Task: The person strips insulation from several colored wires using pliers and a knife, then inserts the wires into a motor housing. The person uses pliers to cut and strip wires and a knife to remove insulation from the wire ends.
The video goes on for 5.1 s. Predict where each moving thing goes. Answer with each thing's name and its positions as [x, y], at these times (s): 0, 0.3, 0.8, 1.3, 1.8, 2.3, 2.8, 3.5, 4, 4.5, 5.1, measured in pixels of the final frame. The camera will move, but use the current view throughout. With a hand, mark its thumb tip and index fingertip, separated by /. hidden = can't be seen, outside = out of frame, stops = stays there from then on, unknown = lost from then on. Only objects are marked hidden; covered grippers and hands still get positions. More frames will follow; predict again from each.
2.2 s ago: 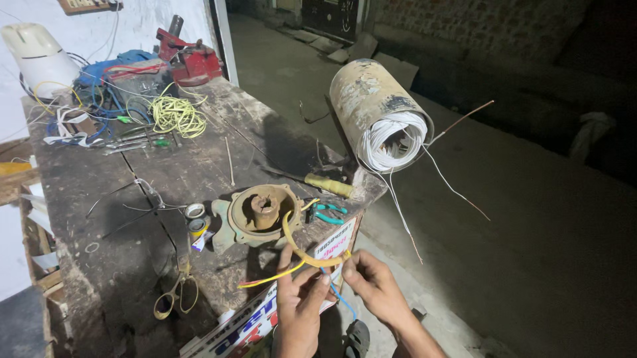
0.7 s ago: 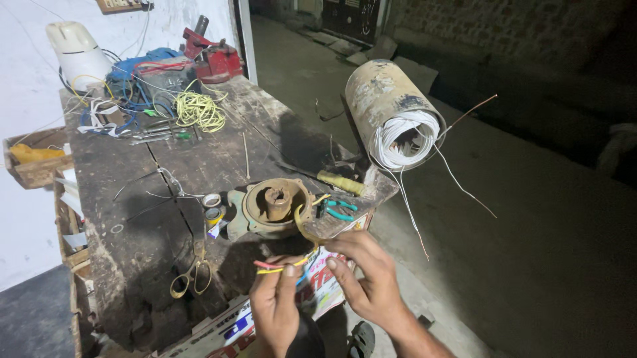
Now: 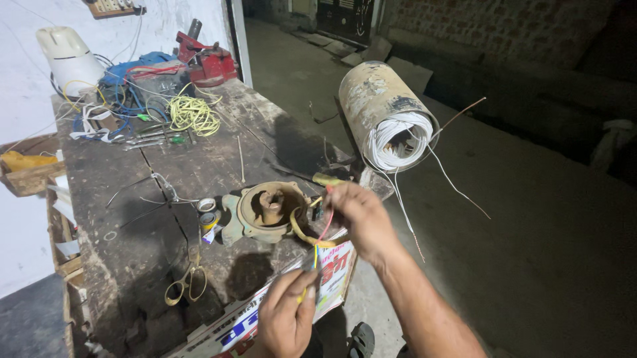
yellow cable with colored wires: [314, 242] [317, 246] [322, 248] [325, 218] [323, 220] [317, 231] [319, 238] [319, 237] [319, 240] [319, 242] [319, 249]
left hand: [309, 291]/[310, 274] [289, 295]/[295, 266] [333, 277]/[325, 246] [300, 224]/[305, 211] [328, 255]/[321, 230] [280, 245]/[305, 260] [318, 255]/[324, 273] [317, 257]/[322, 276] [310, 264]/[316, 284] [275, 269]/[296, 286] [255, 307]/[240, 277]
right hand: [329, 199]/[325, 204] [330, 202]/[323, 204] [342, 213]/[338, 198] [352, 235]/[344, 229] [347, 205]/[334, 204] [349, 197]/[337, 208] [344, 200]/[345, 212] [340, 192]/[333, 200] [336, 191]/[329, 197] [351, 192]/[344, 210] [363, 249]/[360, 248]

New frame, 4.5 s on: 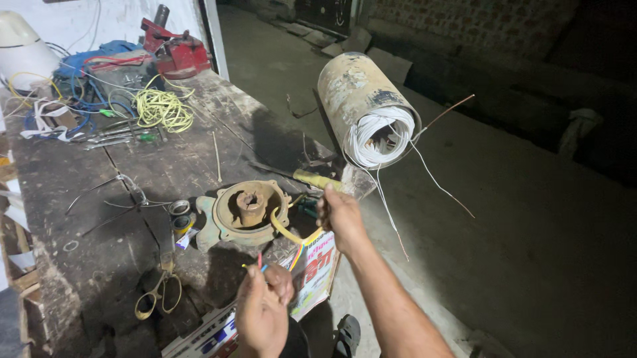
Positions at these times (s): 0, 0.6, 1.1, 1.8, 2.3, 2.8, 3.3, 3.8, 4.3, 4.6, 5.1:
yellow cable with colored wires: [297, 240] [299, 245] [277, 256] [277, 256] [277, 256] [277, 256] [292, 237] [294, 228] [295, 231] [291, 232] [288, 234]
brass-handled scissors: [164, 275] [164, 275] [166, 262] [161, 278] [238, 322] [327, 318] [320, 287] [317, 256] [318, 257] [317, 254] [313, 259]
left hand: [251, 270]/[273, 287] [232, 310]/[214, 279] [181, 261]/[147, 237] [165, 285]/[162, 258] [236, 327]/[248, 310] [268, 285]/[255, 258] [290, 257]/[291, 246] [306, 249]/[305, 244] [304, 255]/[301, 254] [303, 258]/[298, 258] [298, 265]/[294, 263]
right hand: [330, 185]/[323, 204] [343, 242]/[341, 241] [267, 336]/[267, 322] [258, 340]/[254, 338] outside/[267, 348] [332, 348]/[331, 349] [305, 322]/[324, 303] [310, 289]/[311, 282] [301, 290]/[322, 277] [305, 287]/[331, 287] [306, 291]/[326, 289]

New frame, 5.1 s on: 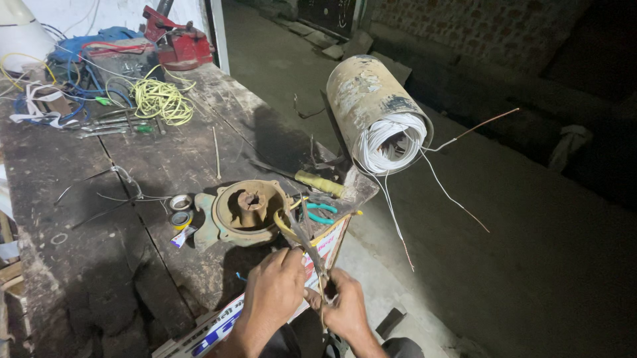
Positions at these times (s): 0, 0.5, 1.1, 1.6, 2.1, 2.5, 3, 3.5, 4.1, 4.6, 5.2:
yellow cable with colored wires: [293, 235] [292, 239] [291, 247] [287, 248] [282, 236] [280, 234] [267, 246] [264, 236] [286, 244] [286, 239] [262, 247]
brass-handled scissors: [317, 261] [326, 270] [333, 254] [316, 252] [314, 252] [317, 255] [328, 273] [307, 279] [296, 274] [304, 270] [330, 271]
left hand: [301, 267]/[298, 264] [293, 259]/[294, 249] [291, 271]/[301, 260] [294, 274]/[297, 258] [294, 270]/[304, 273] [291, 274]/[299, 280] [268, 279]/[259, 255] [251, 253]/[257, 251] [277, 260]/[285, 264] [280, 255]/[290, 260] [251, 283]/[257, 271]
right hand: [306, 292]/[327, 291] [314, 292]/[329, 303] [331, 286]/[350, 263] [333, 266]/[345, 238] [333, 270]/[349, 251] [335, 271]/[352, 254] [321, 307]/[346, 292] [288, 310]/[316, 302] [289, 298]/[302, 296] [298, 295]/[310, 297] [318, 296]/[341, 297]

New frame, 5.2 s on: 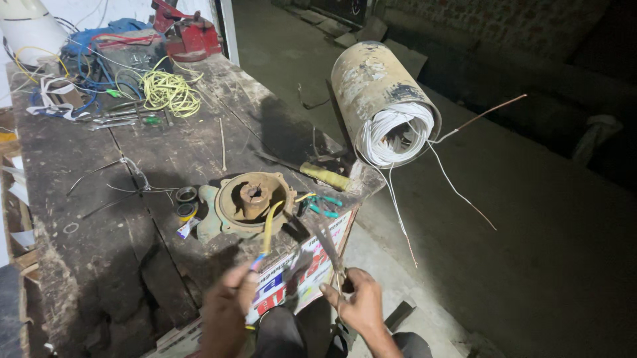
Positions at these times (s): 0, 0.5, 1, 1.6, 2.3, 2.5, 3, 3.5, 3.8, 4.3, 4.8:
yellow cable with colored wires: [267, 239] [232, 198] [246, 205] [259, 205] [263, 210] [267, 210] [284, 210] [287, 212] [293, 213] [294, 231] [293, 230]
brass-handled scissors: [335, 264] [270, 269] [232, 261] [248, 257] stops
left hand: [256, 274]/[262, 263] [185, 189]/[183, 185] [198, 201]/[197, 198] [222, 205]/[221, 198] [219, 215]/[223, 209] [225, 217]/[232, 207] [233, 217]/[233, 212] [225, 222]/[221, 223] [227, 219]/[225, 218] [224, 212]/[225, 205] [227, 213]/[226, 205]
right hand: [324, 288]/[347, 290] [292, 291]/[298, 267] [269, 273]/[265, 257] [306, 226]/[307, 209] [324, 225]/[319, 217] [330, 223]/[329, 227] [341, 232]/[339, 231] [354, 222]/[351, 215] [366, 236]/[363, 224] [370, 248]/[377, 261] [391, 238]/[366, 254]

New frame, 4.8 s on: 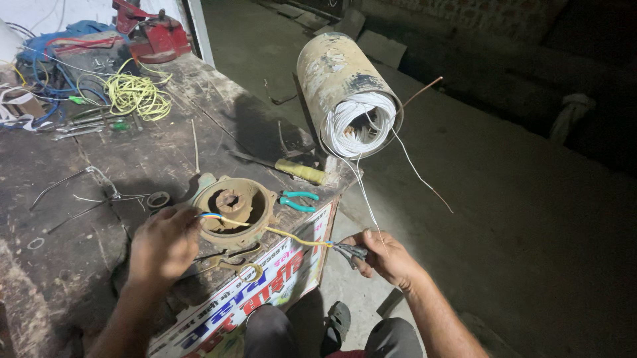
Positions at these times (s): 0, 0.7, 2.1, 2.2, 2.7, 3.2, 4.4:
brass-handled scissors: [221, 263] [221, 263] [328, 314] [321, 314] [298, 315] [296, 315] [318, 309]
left hand: [199, 217]/[199, 209] [321, 274]/[325, 257] [302, 313]/[306, 313] [299, 312]/[300, 314] [278, 315]/[284, 312] [280, 321]/[282, 314] [270, 316]/[279, 313]
right hand: [368, 230]/[345, 248] [262, 293]/[252, 279] [359, 348]/[352, 324] [349, 346]/[341, 321] [329, 339]/[330, 321] [317, 348]/[322, 326] [330, 347]/[336, 316]

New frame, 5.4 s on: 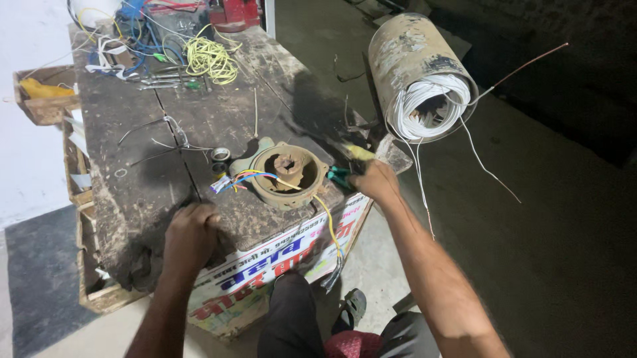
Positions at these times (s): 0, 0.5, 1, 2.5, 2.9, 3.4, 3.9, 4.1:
brass-handled scissors: [343, 155] [331, 151] stops
left hand: [216, 217]/[214, 209] [333, 286]/[340, 267] [334, 241]/[346, 242] [335, 221]/[348, 230] [341, 209]/[352, 219] [322, 224]/[334, 235] [315, 230]/[327, 242] [312, 235]/[324, 245]
right hand: [349, 180]/[362, 169] [350, 247]/[353, 231] [388, 215]/[365, 214] [384, 181]/[373, 189] [371, 165]/[365, 171] [369, 156]/[361, 166] stops

